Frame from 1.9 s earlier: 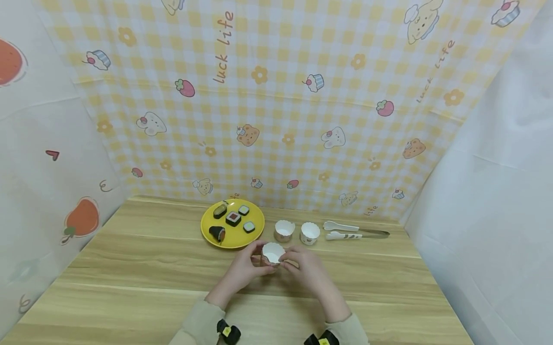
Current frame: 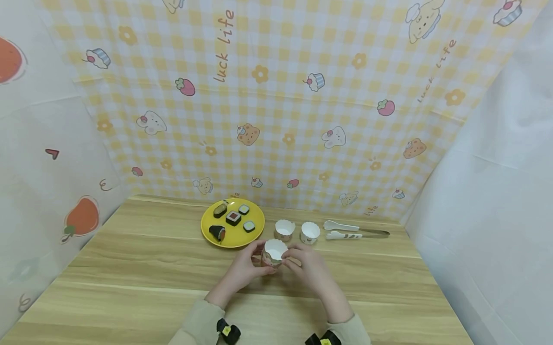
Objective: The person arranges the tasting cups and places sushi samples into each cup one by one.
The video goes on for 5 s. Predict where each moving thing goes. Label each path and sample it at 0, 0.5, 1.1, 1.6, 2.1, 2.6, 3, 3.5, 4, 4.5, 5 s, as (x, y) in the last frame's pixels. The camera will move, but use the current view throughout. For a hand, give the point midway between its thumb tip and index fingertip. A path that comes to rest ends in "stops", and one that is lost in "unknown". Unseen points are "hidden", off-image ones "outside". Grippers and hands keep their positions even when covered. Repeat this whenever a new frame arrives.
green paper cup: (276, 252) (279, 249) (284, 245) (289, 242) (292, 243) (290, 245) (287, 249) (286, 251) stops
left hand: (269, 255) (269, 256) (264, 253) (263, 252) stops
right hand: (278, 263) (281, 260) (287, 256) (291, 253) (293, 253) (291, 256) (289, 258) (287, 260) stops

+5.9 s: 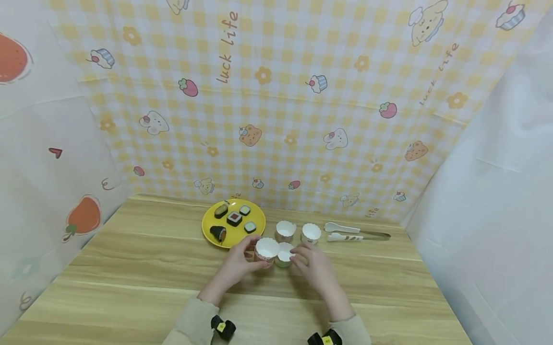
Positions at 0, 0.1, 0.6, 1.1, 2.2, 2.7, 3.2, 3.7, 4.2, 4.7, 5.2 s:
pink patterned paper cup: (267, 248) (267, 248) (267, 248) (268, 250) (273, 255) (274, 256) stops
orange paper cup: (266, 255) (266, 255) (267, 255) (267, 256) (271, 263) stops
right hand: (286, 257) (286, 257) (284, 258) (282, 258) (275, 264) (274, 266) (275, 269) (275, 271) (277, 270) (279, 269) (281, 267)

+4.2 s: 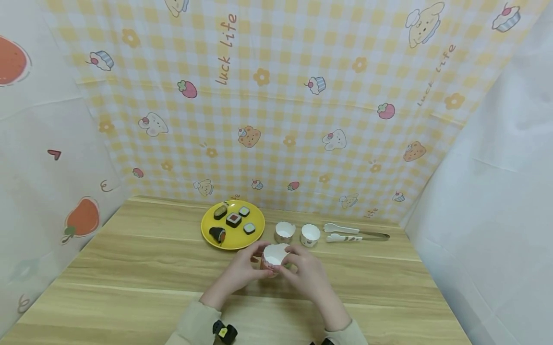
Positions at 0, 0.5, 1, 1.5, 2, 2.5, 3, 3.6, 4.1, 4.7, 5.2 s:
pink patterned paper cup: (275, 257) (276, 256) (277, 255) (280, 252) (287, 247) (294, 246) (299, 244) (306, 244) (312, 245) (315, 249) (315, 252)
right hand: (276, 271) (278, 270) (280, 268) (281, 266) (288, 262) (295, 259) (298, 257) (305, 255) (312, 255) (315, 257) (316, 262)

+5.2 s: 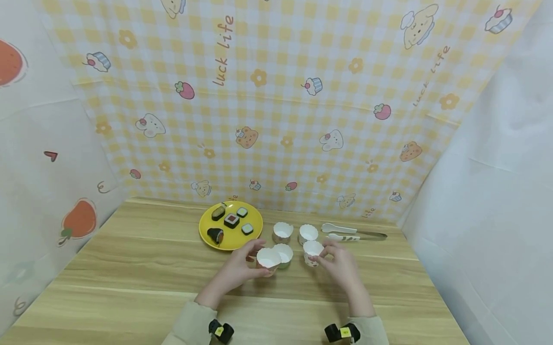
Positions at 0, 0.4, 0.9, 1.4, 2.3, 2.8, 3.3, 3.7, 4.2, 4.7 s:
right hand: (314, 261) (314, 263) (312, 265) (313, 267) (313, 263) (314, 259) (313, 257) (308, 256) (301, 259) (294, 261)

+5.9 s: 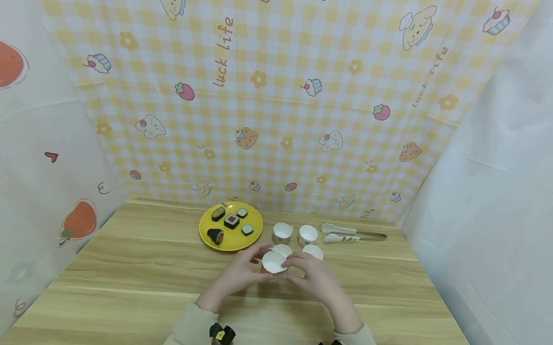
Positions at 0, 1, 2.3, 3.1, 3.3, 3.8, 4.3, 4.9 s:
orange paper cup: (274, 265) (274, 266) (279, 271) (284, 277) (284, 278) (284, 279) stops
left hand: (271, 261) (271, 262) (259, 259) (224, 242) (214, 238) (194, 232) stops
right hand: (280, 274) (279, 277) (284, 283) (289, 288) (289, 289) stops

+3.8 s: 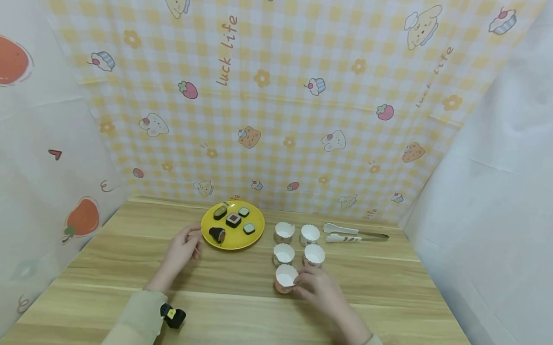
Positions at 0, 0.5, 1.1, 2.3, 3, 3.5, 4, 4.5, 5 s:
right hand: (291, 290) (290, 291) (290, 292) (287, 292) (286, 293) (287, 292) (290, 289) (302, 279) (315, 269)

